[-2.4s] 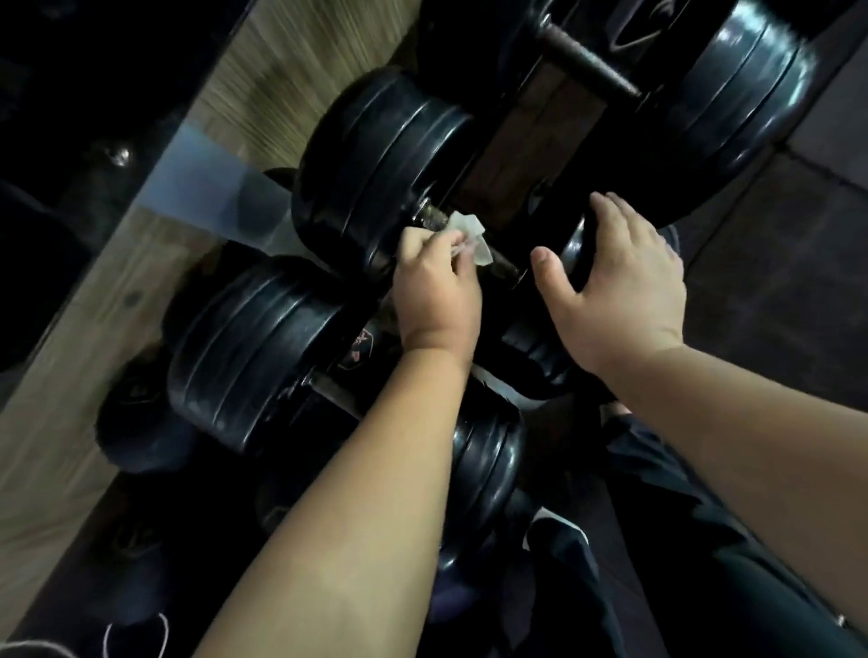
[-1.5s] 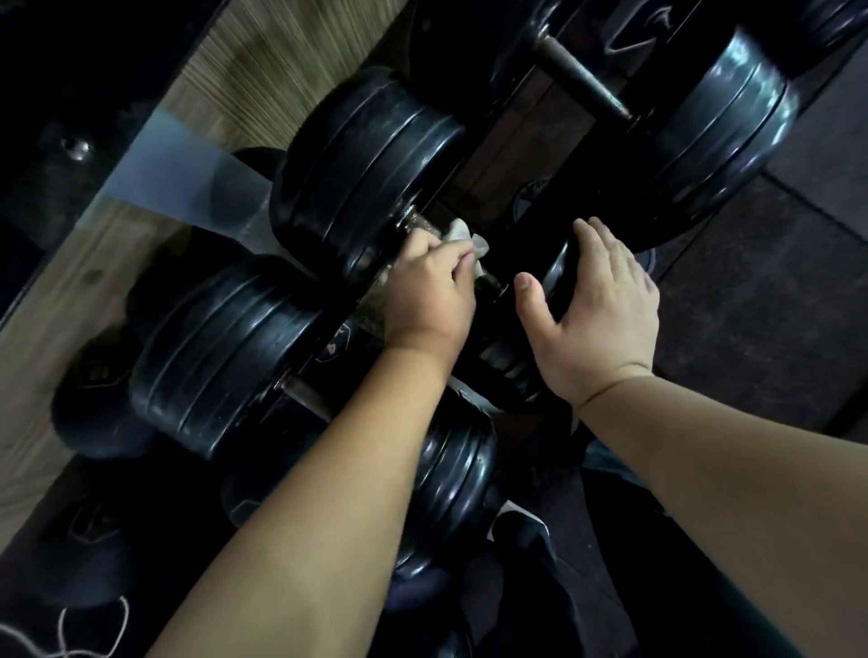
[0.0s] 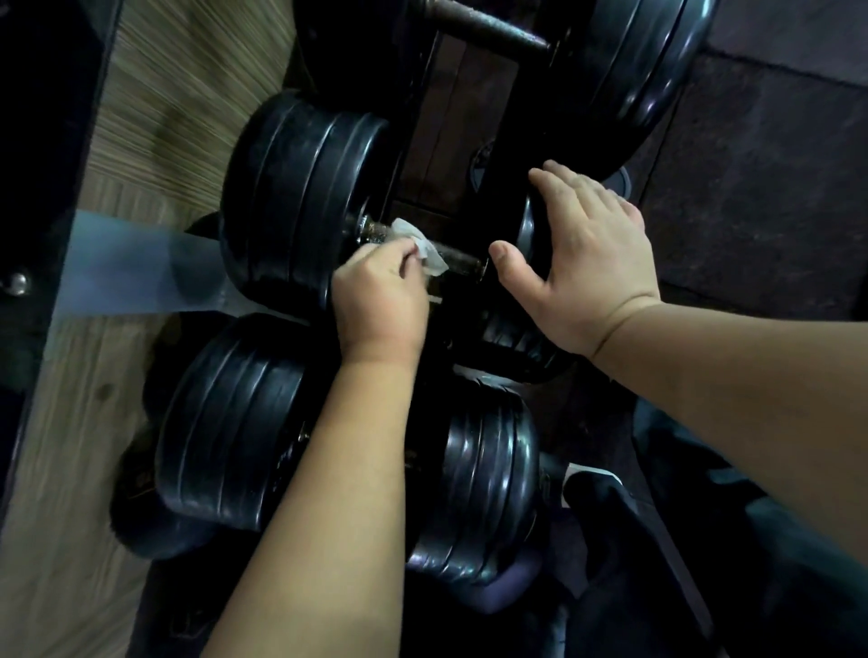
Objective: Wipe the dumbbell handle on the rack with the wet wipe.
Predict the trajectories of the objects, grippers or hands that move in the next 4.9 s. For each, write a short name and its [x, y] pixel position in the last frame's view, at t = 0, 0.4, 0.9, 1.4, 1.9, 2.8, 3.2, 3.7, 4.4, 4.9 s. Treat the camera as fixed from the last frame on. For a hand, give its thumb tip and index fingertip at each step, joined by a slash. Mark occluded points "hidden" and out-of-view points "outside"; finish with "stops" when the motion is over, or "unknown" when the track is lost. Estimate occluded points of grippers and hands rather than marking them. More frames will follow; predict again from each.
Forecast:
crumpled white wet wipe: [418, 248] [418, 248] [442, 256] [432, 265] [403, 252] [406, 301] [340, 449] [330, 462] [329, 442] [360, 443]
left hand: [408, 254]/[413, 242] [408, 258]/[414, 247] [437, 266]/[444, 253] [419, 262]/[417, 249] [392, 253]/[387, 245] [400, 302]/[392, 294] [337, 457]/[325, 448] [328, 473]/[321, 460] [328, 450]/[322, 438] [367, 449]/[355, 440]
right hand: [498, 236]/[542, 169] [499, 240]/[542, 170] [498, 239]/[541, 171] [498, 237]/[541, 169] [499, 234]/[541, 165] [496, 239]/[532, 164] [464, 357]/[462, 276] [417, 489]/[421, 439] [416, 504]/[424, 442] [409, 564]/[453, 395]

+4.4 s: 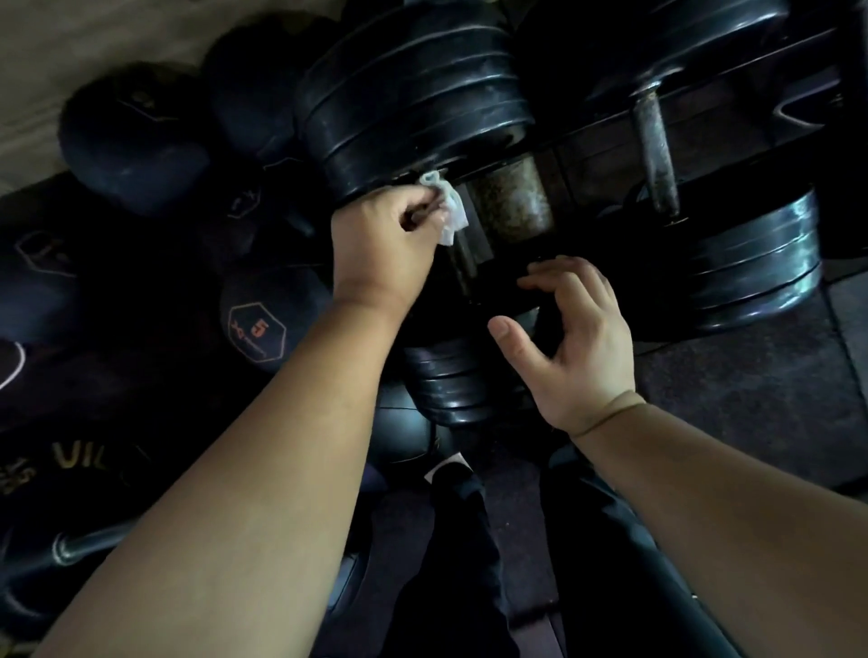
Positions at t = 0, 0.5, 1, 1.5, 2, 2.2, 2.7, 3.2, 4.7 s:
crumpled white wet wipe: [445, 206] [461, 236] [444, 211] [454, 203] [477, 251] [461, 224] [465, 249] [458, 241] hidden
left hand: [440, 211]/[442, 199] [461, 246]/[458, 231] [443, 219]/[440, 200] [452, 213]/[451, 207] [473, 260]/[476, 251] [461, 233]/[460, 219] [456, 261]/[460, 250] [457, 243]/[463, 237] unknown
right hand: [498, 309]/[525, 282] [478, 334]/[590, 271] [487, 326]/[588, 274] [497, 317]/[585, 275] [494, 321]/[583, 277] [496, 320]/[583, 279] [498, 323]/[581, 281] [504, 327]/[578, 279] unknown

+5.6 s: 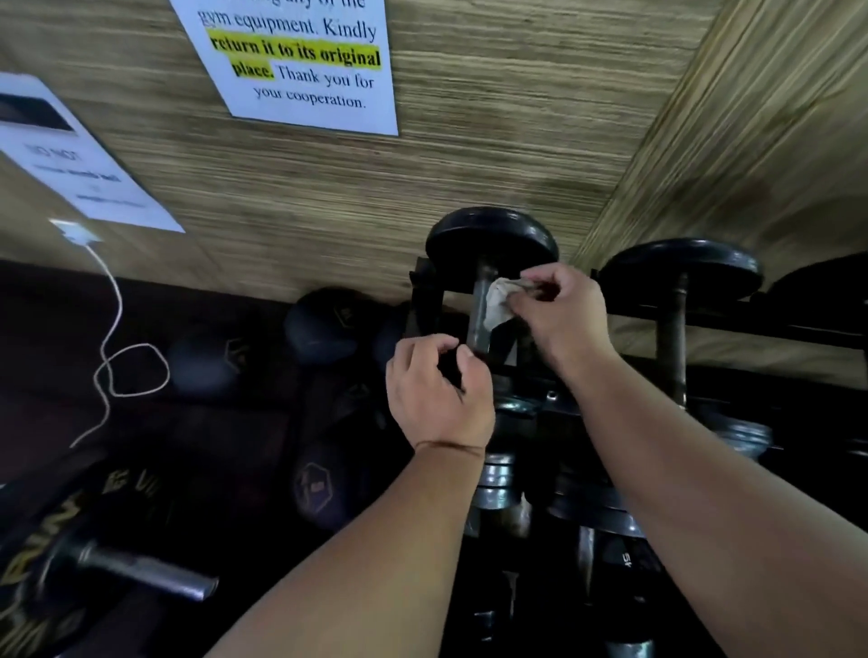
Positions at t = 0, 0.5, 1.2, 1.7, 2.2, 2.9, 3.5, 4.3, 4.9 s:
crumpled white wet wipe: [502, 300] [501, 287] [490, 298] [476, 315] [472, 322] [471, 312] [486, 307] [488, 280] [704, 386]
left hand: [460, 352]/[458, 348] [503, 371]/[452, 366] [492, 400]/[447, 349] [491, 403]/[444, 351] [491, 404]/[444, 350] [490, 403]/[444, 351] [491, 406]/[444, 352] [491, 408]/[447, 353] [494, 420]/[469, 361]
right hand: [512, 288]/[523, 277] [494, 305]/[503, 280] [486, 304]/[489, 286] [473, 323]/[474, 312] [474, 333]/[464, 318] [472, 316]/[461, 298] [490, 319]/[488, 308] [487, 284]/[489, 276] [710, 396]/[713, 383]

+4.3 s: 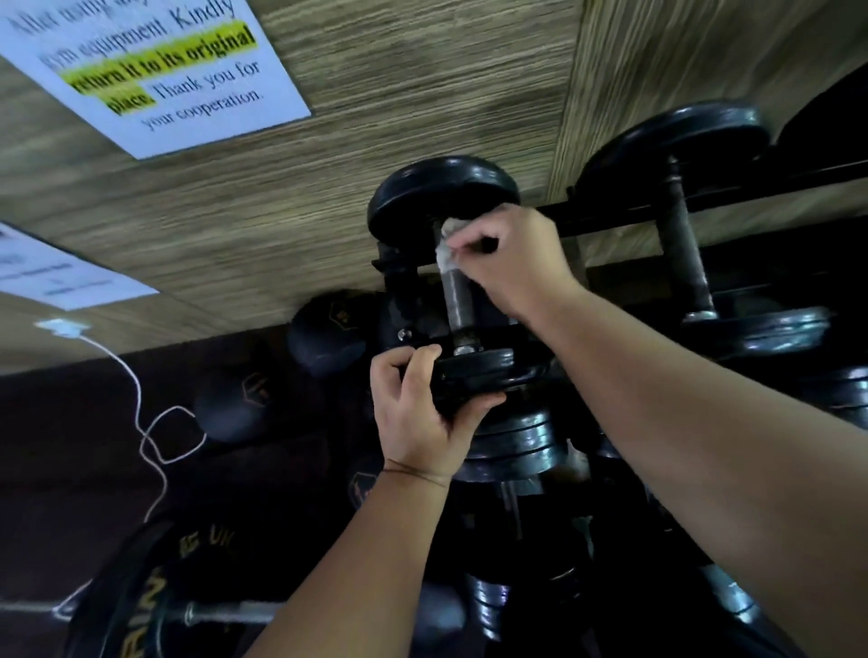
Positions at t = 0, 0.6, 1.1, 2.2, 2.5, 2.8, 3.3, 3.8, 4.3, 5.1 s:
crumpled white wet wipe: [450, 246] [730, 294] outside [702, 289] [687, 194] [701, 270] [700, 270] [693, 275] [674, 244] [695, 284]
left hand: [495, 387]/[431, 341] [501, 401]/[455, 344] [817, 315]/[742, 322] [805, 301]/[689, 322] [800, 304]/[689, 323] [800, 305]/[686, 322] [795, 302]/[687, 323] [776, 306]/[688, 323] [787, 301]/[691, 320] [787, 303]/[690, 320]
right hand: [450, 250]/[450, 241] [741, 303]/[741, 288] outside [703, 295]/[715, 283] [696, 190]/[690, 180] [709, 267]/[703, 256] [707, 264]/[704, 254] [709, 274]/[699, 268] [684, 240]/[673, 243] [703, 300]/[698, 288]

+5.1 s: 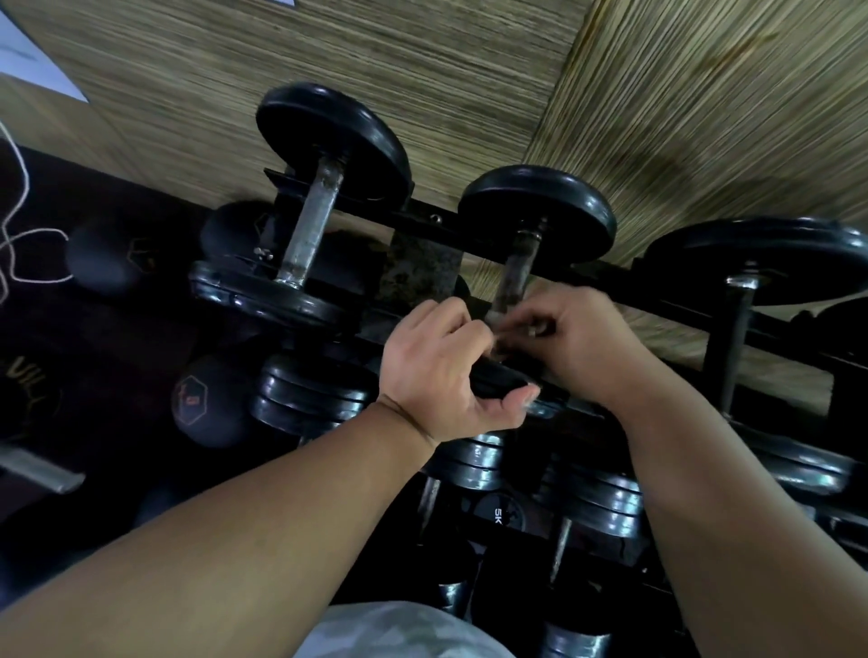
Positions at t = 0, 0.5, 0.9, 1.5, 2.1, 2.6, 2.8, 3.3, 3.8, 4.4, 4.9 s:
crumpled white wet wipe: [496, 326] [508, 306] [503, 313] [640, 432] outside outside outside outside outside [861, 339] [749, 332]
left hand: [532, 368]/[473, 352] [526, 369]/[469, 353] [519, 372]/[470, 351] [560, 474]/[532, 396] outside outside outside outside outside/[854, 512] [821, 433]/[736, 412] [843, 440]/[736, 412]
right hand: [494, 342]/[497, 330] [512, 311]/[517, 305] [510, 314]/[508, 306] [632, 423]/[652, 418] outside outside outside outside outside outside [755, 330]/[753, 332]

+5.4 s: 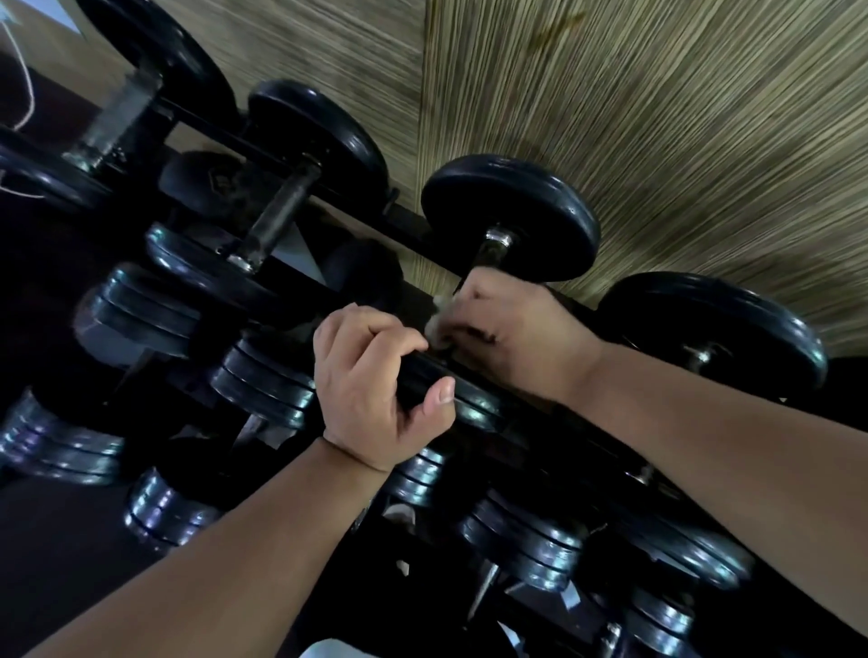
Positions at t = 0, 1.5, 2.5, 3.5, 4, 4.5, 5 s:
crumpled white wet wipe: [438, 323] [469, 314] [475, 267] [459, 300] [481, 282] [468, 324] [708, 403]
left hand: [445, 358]/[417, 336] [443, 356]/[411, 339] [436, 359]/[412, 339] [432, 359]/[410, 341] [432, 357]/[408, 338] [442, 355]/[411, 338] [531, 390]/[505, 387]
right hand: [446, 322]/[439, 321] [470, 305]/[479, 309] [479, 259]/[476, 265] [456, 290]/[460, 299] [486, 265]/[482, 280] [466, 321]/[470, 319] [706, 400]/[721, 379]

